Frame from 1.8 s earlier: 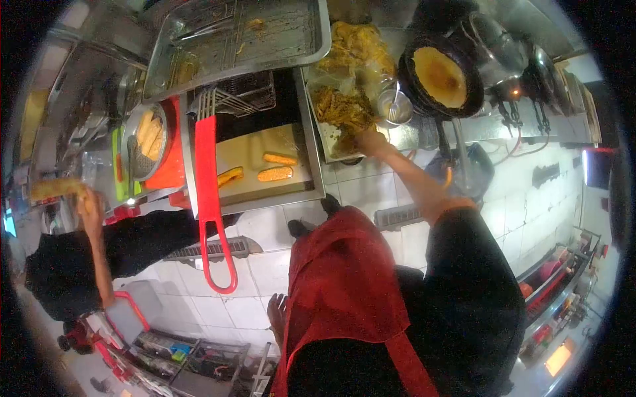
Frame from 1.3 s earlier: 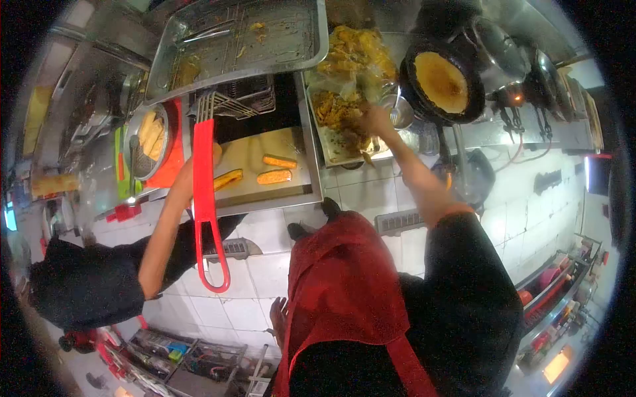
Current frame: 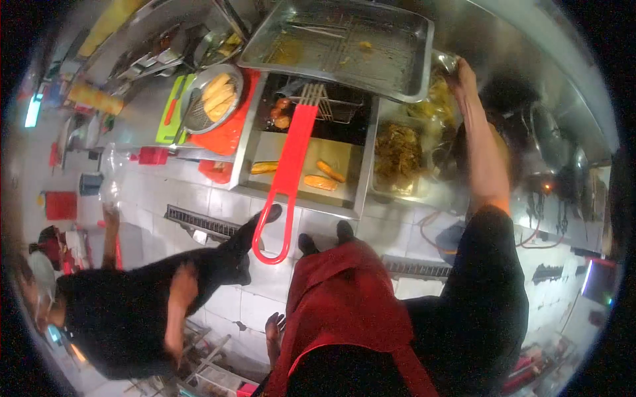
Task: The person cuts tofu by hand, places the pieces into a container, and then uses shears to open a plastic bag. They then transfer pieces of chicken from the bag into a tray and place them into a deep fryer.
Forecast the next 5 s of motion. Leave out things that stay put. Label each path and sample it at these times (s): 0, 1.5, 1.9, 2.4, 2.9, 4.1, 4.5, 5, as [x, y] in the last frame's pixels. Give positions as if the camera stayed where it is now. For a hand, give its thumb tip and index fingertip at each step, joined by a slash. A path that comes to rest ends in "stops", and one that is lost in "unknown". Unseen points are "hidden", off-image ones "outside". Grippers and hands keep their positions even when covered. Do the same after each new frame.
clear plastic bag of marinated chicken: [440, 87] [377, 286] [320, 292] [284, 304] [271, 293] [133, 255] [128, 256] [113, 220]
left hand: [274, 312]/[277, 309] [350, 311]/[354, 304] [307, 308]/[308, 302] [266, 318]/[276, 305] [257, 311]/[259, 293] [118, 265]/[127, 267] [100, 253]/[105, 256] [88, 221]/[91, 222]
right hand: [457, 56]/[451, 52] [390, 320]/[381, 325] [338, 314]/[354, 301] [293, 291]/[299, 292] [280, 282]/[283, 284] [148, 201]/[151, 199] [110, 140]/[110, 138] [109, 129]/[110, 126]

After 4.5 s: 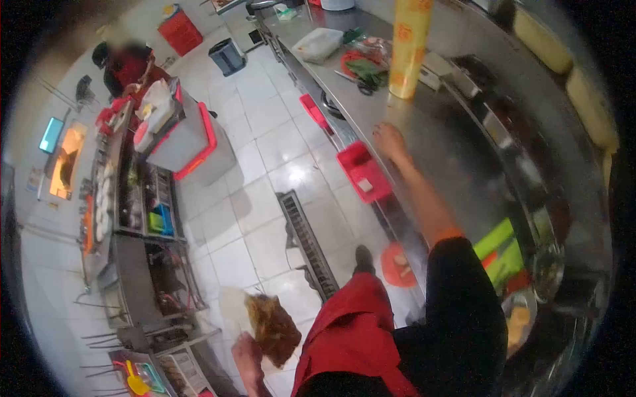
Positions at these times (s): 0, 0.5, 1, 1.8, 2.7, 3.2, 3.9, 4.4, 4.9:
clear plastic bag of marinated chicken: [268, 326] [279, 233] [343, 134] [482, 240] [494, 251] [495, 250] [491, 242] [494, 245] [485, 246]
black-handled kitchen shears: [360, 83] [363, 86] [410, 164] [429, 286] [449, 283] [465, 272] [491, 274] stops
left hand: [244, 331]/[254, 344] [246, 240]/[255, 257] [334, 132]/[328, 147] [507, 206]/[499, 208] [515, 224]/[505, 227] [516, 222]/[506, 225] [512, 209]/[509, 215] [516, 226]/[509, 228] [506, 220]/[513, 207]
right hand: [377, 130]/[377, 125] [366, 91]/[370, 91] [413, 184]/[409, 183] [419, 309]/[395, 297] [449, 293]/[422, 292] [468, 278]/[441, 279] [479, 280]/[480, 291] [503, 244]/[506, 250] [504, 243]/[508, 246]

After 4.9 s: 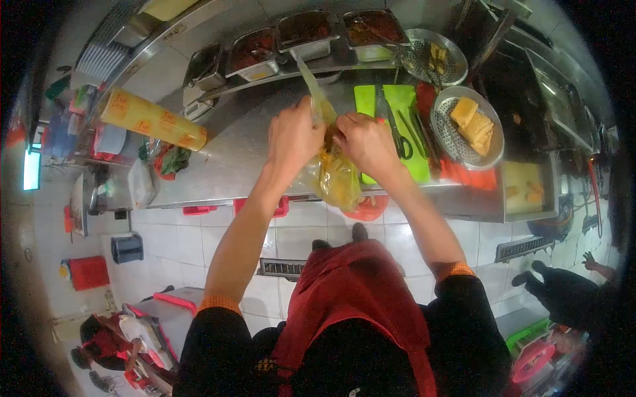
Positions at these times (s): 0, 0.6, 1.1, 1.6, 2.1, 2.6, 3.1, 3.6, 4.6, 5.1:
clear plastic bag of marinated chicken: [331, 159] [333, 142] [328, 162] [343, 260] [350, 381] outside outside outside [551, 305] [555, 265]
left hand: [318, 121]/[307, 108] [310, 120]/[294, 111] [278, 148]/[282, 148] [319, 234]/[317, 233] [354, 374]/[349, 370] outside/[357, 396] outside outside/[457, 395] [549, 308]/[544, 305] [552, 278]/[551, 279]
right hand: [340, 133]/[346, 129] [366, 132]/[374, 132] [376, 157]/[378, 158] [364, 279]/[371, 267] outside outside outside [457, 396]/[471, 395] [556, 308]/[561, 296] [558, 202]/[556, 199]

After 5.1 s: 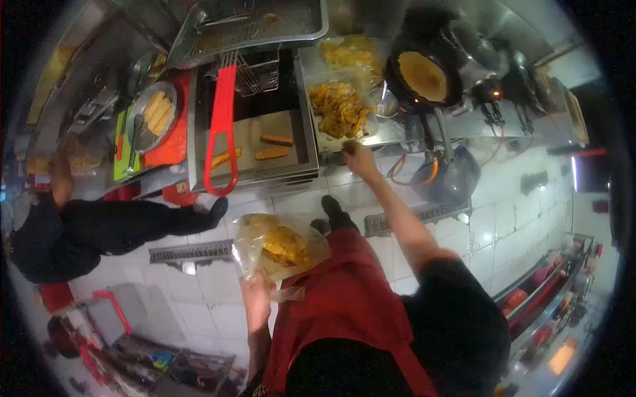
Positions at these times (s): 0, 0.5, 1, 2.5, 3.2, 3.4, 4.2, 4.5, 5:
clear plastic bag of marinated chicken: [278, 248] [252, 271] [228, 263] [238, 263] [238, 264] [243, 265] [291, 223] [312, 209] [317, 218]
yellow marinated chicken piece: hidden hidden [288, 131] [357, 105] [285, 97] hidden hidden hidden hidden
yellow marinated chicken piece: hidden hidden hidden hidden hidden [335, 90] [356, 106] [374, 99] [385, 100]
left hand: [260, 267]/[264, 268] [239, 300]/[246, 300] [215, 287]/[222, 289] [224, 288]/[229, 291] [227, 289]/[232, 291] [229, 288]/[233, 289] [285, 250]/[281, 256] [298, 232]/[303, 236] [296, 240]/[302, 242]
right hand: [342, 150]/[345, 146] [329, 136]/[337, 130] [298, 124]/[299, 130] [348, 102]/[354, 108] [286, 91]/[290, 91] [326, 96]/[332, 91] [362, 107]/[353, 100] [387, 105]/[370, 96] [394, 107]/[379, 96]

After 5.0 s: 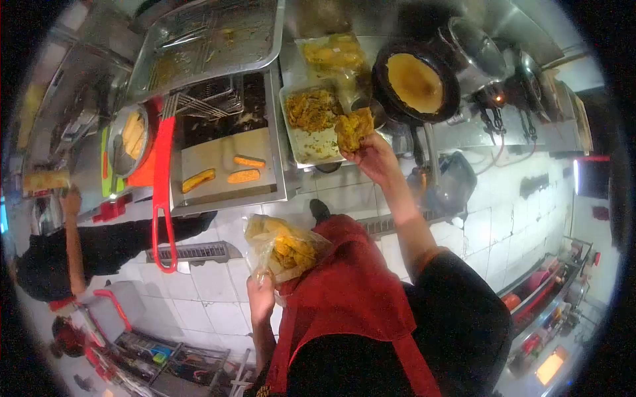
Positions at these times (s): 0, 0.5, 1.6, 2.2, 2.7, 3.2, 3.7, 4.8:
clear plastic bag of marinated chicken: [284, 249] [275, 256] [251, 274] [243, 271] [249, 269] [253, 263] [257, 265] [259, 263]
yellow marinated chicken piece: [354, 130] [343, 120] hidden hidden hidden hidden hidden hidden
yellow marinated chicken piece: hidden hidden hidden [310, 114] [312, 131] [314, 125] [313, 143] [319, 148]
left hand: [263, 271]/[269, 273] [261, 281]/[268, 281] [240, 296]/[246, 298] [224, 297]/[233, 298] [229, 295]/[241, 300] [233, 287]/[242, 290] [235, 289]/[245, 291] [247, 291]/[254, 296]
right hand: [364, 139]/[347, 124] [333, 132]/[335, 111] [214, 127]/[214, 132] [307, 127]/[308, 107] [313, 114]/[313, 117] [322, 123]/[319, 110] [320, 139]/[309, 128] [321, 144]/[312, 129]

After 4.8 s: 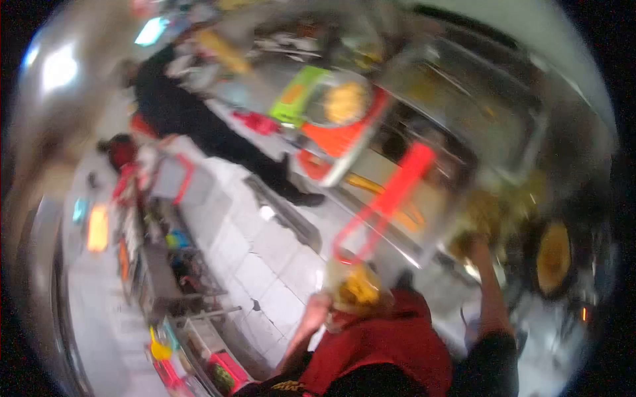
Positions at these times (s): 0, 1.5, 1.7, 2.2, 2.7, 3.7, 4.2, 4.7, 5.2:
clear plastic bag of marinated chicken: [356, 287] [348, 280] [346, 281] [348, 281] [350, 282] [340, 276] [341, 282] [347, 282] [350, 280]
yellow marinated chicken piece: [461, 244] [461, 240] [460, 241] [462, 239] [461, 242] [459, 179] hidden hidden hidden
yellow marinated chicken piece: hidden hidden hidden hidden hidden hidden [471, 205] [466, 216] [462, 232]
left hand: [326, 297]/[326, 303] [324, 286]/[330, 291] [325, 288]/[331, 289] [326, 286]/[332, 291] [325, 284]/[330, 290] [311, 282]/[317, 283] [308, 290]/[312, 293] [314, 288]/[318, 291] [318, 284]/[322, 286]
right hand: [465, 243]/[469, 227] [464, 245]/[463, 232] [461, 243]/[462, 236] [462, 231]/[464, 224] [468, 241]/[469, 232] [465, 171]/[474, 171] [478, 215]/[479, 199] [474, 225]/[476, 214] [467, 238]/[473, 227]

